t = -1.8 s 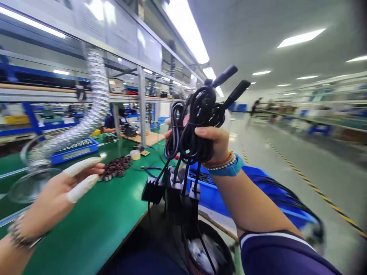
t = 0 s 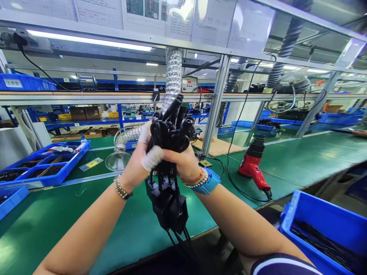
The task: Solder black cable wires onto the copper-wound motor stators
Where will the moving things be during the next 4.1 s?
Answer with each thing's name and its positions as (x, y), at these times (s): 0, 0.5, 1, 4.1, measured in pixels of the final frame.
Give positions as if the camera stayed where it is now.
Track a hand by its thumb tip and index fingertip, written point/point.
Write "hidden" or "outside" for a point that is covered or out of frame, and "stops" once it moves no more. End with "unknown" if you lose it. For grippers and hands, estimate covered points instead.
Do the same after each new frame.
bundle of black cables with modules: (169, 170) (156, 165) (129, 180) outside
left hand: (162, 145)/(160, 120) (167, 169)/(165, 149) (119, 140)/(122, 140) outside
right hand: (155, 152)/(155, 139) (132, 162)/(136, 127) (159, 180)/(137, 206) (91, 227)/(90, 227)

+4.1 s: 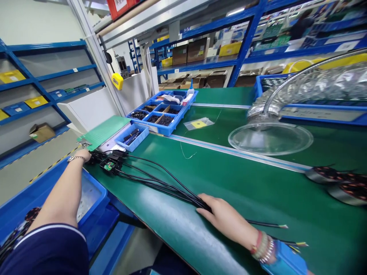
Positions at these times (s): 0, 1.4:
bundle of black cables with modules: (135, 173) (150, 198)
left hand: (98, 151)/(94, 150) (155, 166)/(154, 158)
right hand: (200, 207)/(195, 201) (253, 260)/(244, 241)

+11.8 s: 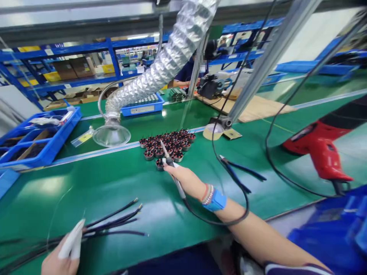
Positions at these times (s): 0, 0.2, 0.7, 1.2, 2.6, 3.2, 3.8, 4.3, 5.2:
bundle of black cables with modules: (92, 229) (31, 250) (30, 252) (13, 261) (25, 263) outside (37, 259) stops
soldering iron: (173, 171) (165, 166) (152, 183) (152, 183) (152, 185) (152, 185) (152, 183) (154, 180) (159, 184)
copper-wound motor stator: (161, 164) (160, 165) (142, 186) (141, 187) (138, 187) (137, 188) (140, 186) (145, 182) (151, 188)
thin solder wire: (59, 206) (42, 223) (60, 214) (30, 233) (60, 217) (30, 230) (58, 191) (78, 184) (93, 179)
single black cable: hidden hidden hidden (68, 205) (68, 205) (68, 205) (43, 219) (30, 245) hidden
left hand: (72, 237)/(84, 221) (87, 221)/(95, 210) (109, 222)/(109, 224) (85, 245)/(88, 237) (106, 244)/(105, 245) (85, 240)/(86, 239) (106, 184)/(108, 183) (125, 208)/(124, 210) (143, 179)/(138, 183)
right hand: (175, 171)/(165, 167) (165, 169)/(156, 163) (147, 187)/(143, 179) (145, 189)/(143, 178) (146, 190)/(143, 180) (145, 191)/(142, 180) (147, 188)/(143, 180) (151, 187)/(144, 174) (152, 195)/(149, 179)

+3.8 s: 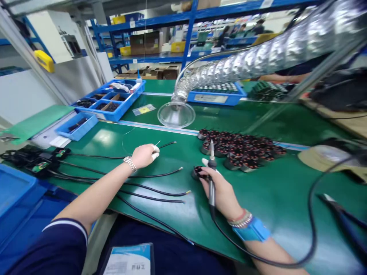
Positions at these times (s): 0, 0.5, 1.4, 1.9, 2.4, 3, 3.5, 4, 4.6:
soldering iron: (212, 177) (215, 175) (219, 182) (218, 180) (217, 181) (218, 182) (221, 183) (226, 179) (192, 184)
copper-wound motor stator: (198, 173) (205, 172) (212, 181) (212, 181) (211, 181) (211, 181) (210, 182) (201, 174) (201, 174)
thin solder wire: (123, 143) (140, 145) (159, 145) (158, 145) (160, 150) (154, 149) (147, 140) (139, 138) (139, 139)
single black cable: (112, 157) (108, 170) hidden hidden hidden (123, 173) (118, 172) (115, 164) (117, 166)
left hand: (158, 156)/(159, 155) (171, 184)/(168, 185) (203, 168)/(194, 169) (207, 170)/(194, 172) (210, 173)/(196, 174) (202, 180)/(194, 183) (179, 186)/(178, 187) (181, 166)/(181, 167) (178, 161)/(179, 163)
right hand: (202, 178)/(201, 169) (206, 180)/(205, 164) (205, 188)/(210, 171) (205, 187)/(209, 170) (204, 186)/(209, 170) (204, 186)/(208, 170) (205, 186)/(210, 172) (206, 180)/(212, 169) (186, 183)/(184, 174)

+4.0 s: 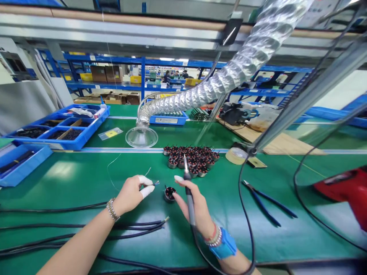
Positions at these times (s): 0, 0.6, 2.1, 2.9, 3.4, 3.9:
soldering iron: (189, 191) (165, 205) (174, 190) (177, 192) (178, 193) (174, 197)
thin solder wire: (108, 168) (108, 169) (111, 171) (115, 167) (118, 167) (118, 168)
single black cable: (77, 208) (81, 211) (79, 211) (81, 208) (84, 214) (83, 217)
left hand: (153, 188)/(153, 190) (150, 184)/(151, 186) (157, 199)/(158, 204) (146, 187)/(153, 188) (156, 199)/(157, 203) (159, 206)/(157, 211)
right hand: (175, 196)/(178, 185) (160, 206)/(156, 197) (161, 198)/(167, 184) (163, 196)/(169, 185) (162, 201)/(170, 186) (161, 206)/(166, 193)

